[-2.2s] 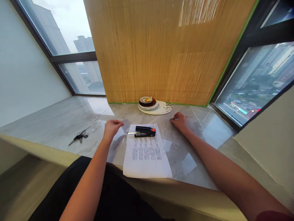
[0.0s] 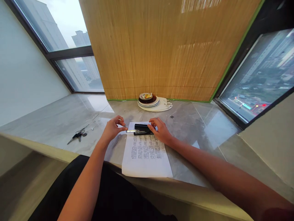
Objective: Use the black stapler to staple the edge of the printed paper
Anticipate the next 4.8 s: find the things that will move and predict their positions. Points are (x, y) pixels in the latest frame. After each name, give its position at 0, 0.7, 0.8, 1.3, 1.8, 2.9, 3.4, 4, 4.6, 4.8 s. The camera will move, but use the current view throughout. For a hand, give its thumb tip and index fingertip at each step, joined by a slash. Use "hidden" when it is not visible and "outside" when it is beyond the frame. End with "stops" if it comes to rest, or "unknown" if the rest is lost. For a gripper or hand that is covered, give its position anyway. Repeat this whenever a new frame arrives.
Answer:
left hand: (128, 128)/(124, 123) (132, 133)/(131, 131) (132, 133)/(131, 131) (132, 132)/(131, 131) (131, 132)/(131, 132) (125, 131)/(125, 130) (128, 133)/(128, 132) (131, 133)/(131, 132) (134, 135)/(134, 133) (135, 135)/(134, 133)
right hand: (149, 125)/(149, 124) (149, 124)/(149, 127) (149, 124)/(149, 127) (148, 125)/(149, 127) (146, 128)/(149, 127) (147, 130)/(149, 126) stops

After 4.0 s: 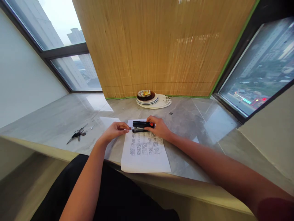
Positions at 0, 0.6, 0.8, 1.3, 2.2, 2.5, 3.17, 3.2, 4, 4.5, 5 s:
black stapler: (143, 126) (143, 127) (143, 126) (142, 126) (146, 123) (157, 114) (158, 122) (158, 122) (158, 132) (156, 133) (155, 134)
printed paper: (145, 146) (145, 146) (145, 146) (145, 146) (143, 146) (138, 142) (134, 139) (134, 139) (130, 138) stops
left hand: (130, 132)/(130, 130) (133, 133)/(132, 131) (133, 133)/(133, 131) (134, 133)/(133, 131) (129, 129)/(134, 124) (123, 129)/(128, 124) (141, 135)/(141, 125) (141, 135)/(141, 125) (143, 149)/(150, 142) stops
right hand: (145, 129)/(147, 124) (145, 129)/(147, 123) (145, 129)/(147, 123) (145, 128)/(145, 122) (147, 125)/(145, 119) (158, 116)/(157, 111) (160, 124)/(156, 118) (160, 124)/(156, 119) (156, 135)/(151, 129) (150, 136)/(147, 133) (150, 136)/(145, 134)

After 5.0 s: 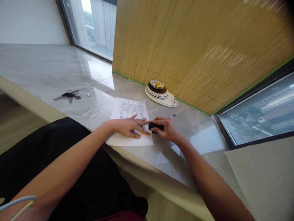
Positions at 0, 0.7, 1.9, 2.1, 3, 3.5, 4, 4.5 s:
black stapler: (158, 128) (155, 129) (154, 113) (141, 104) (172, 124) (174, 126) (173, 125) (154, 117)
printed paper: (130, 122) (130, 122) (131, 123) (131, 123) (167, 143) (169, 145) (169, 145) (147, 135)
left hand: (139, 138)/(149, 135) (139, 138)/(150, 135) (139, 141)/(149, 134) (140, 129)/(142, 130) (136, 115)/(129, 123) (136, 113)/(129, 121) (134, 111)/(127, 119) (130, 104)/(126, 115)
right hand: (152, 128)/(147, 124) (152, 129)/(149, 128) (153, 113)/(153, 110) (139, 105)/(140, 105) (172, 121)/(173, 122) (177, 122)/(174, 118) (172, 126)/(172, 115) (157, 118)/(155, 109)

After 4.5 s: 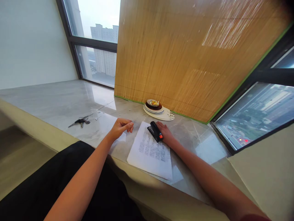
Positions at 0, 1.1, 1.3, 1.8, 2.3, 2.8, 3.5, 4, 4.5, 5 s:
black stapler: (155, 131) (142, 131) (148, 134) (150, 133) (150, 133) (149, 134) (151, 131) (154, 132) stops
printed paper: (151, 150) (137, 151) (144, 154) (146, 155) (145, 153) stops
left hand: (134, 124)/(131, 133) (135, 123)/(132, 131) (135, 125)/(133, 131) (139, 139)/(140, 130) (138, 136)/(140, 132) (131, 129)/(135, 122) (134, 128)/(138, 128) (136, 126)/(137, 126) (149, 146)/(146, 149) (136, 114)/(139, 111)
right hand: (158, 132)/(155, 124) (145, 127)/(144, 123) (153, 129)/(151, 124) (153, 138)/(152, 133) (155, 135)/(157, 134) (152, 137)/(151, 132) (156, 136)/(152, 132) (156, 134)/(156, 129) (146, 146)/(143, 144) (173, 127)/(175, 129)

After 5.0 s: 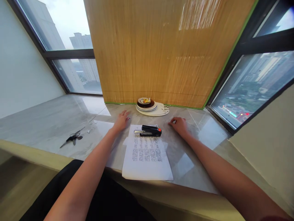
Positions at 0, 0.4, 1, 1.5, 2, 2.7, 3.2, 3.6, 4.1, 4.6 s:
black stapler: (150, 131) (150, 131) (150, 130) (149, 130) (150, 130) (149, 131) (149, 134) (160, 128) (176, 148) (174, 148)
printed paper: (147, 153) (147, 153) (147, 153) (147, 153) (147, 153) (147, 153) (147, 153) (147, 152) (143, 149) (144, 146)
left hand: (128, 117)/(131, 114) (126, 121)/(127, 123) (124, 119)/(122, 118) (130, 124)/(129, 123) (139, 131)/(140, 131) (134, 132)/(136, 133) (142, 136)/(141, 131) (145, 133)/(144, 130) (152, 147)/(148, 136) (157, 165)/(165, 157)
right hand: (169, 121)/(170, 123) (162, 120)/(161, 121) (150, 130)/(149, 127) (150, 130)/(149, 127) (151, 129)/(149, 127) (151, 132)/(148, 126) (151, 136)/(148, 129) (159, 128)/(158, 122) (177, 150)/(171, 143) (175, 147)/(167, 143)

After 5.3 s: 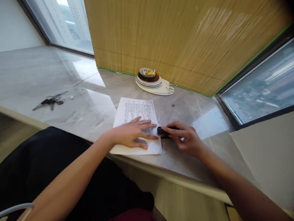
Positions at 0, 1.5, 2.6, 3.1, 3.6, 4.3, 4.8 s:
black stapler: (168, 132) (139, 108) (136, 112) (142, 114) (150, 117) (144, 114) (145, 115)
printed paper: (136, 125) (134, 127) (126, 130) (132, 132) (139, 134) stops
left hand: (146, 149)/(158, 142) (65, 83)/(76, 107) (80, 91)/(82, 108) (72, 83)/(77, 107) (130, 119)/(134, 111) (131, 119)/(135, 112) (132, 118)/(133, 105)
right hand: (171, 133)/(161, 128) (139, 111)/(140, 104) (132, 102)/(130, 98) unknown

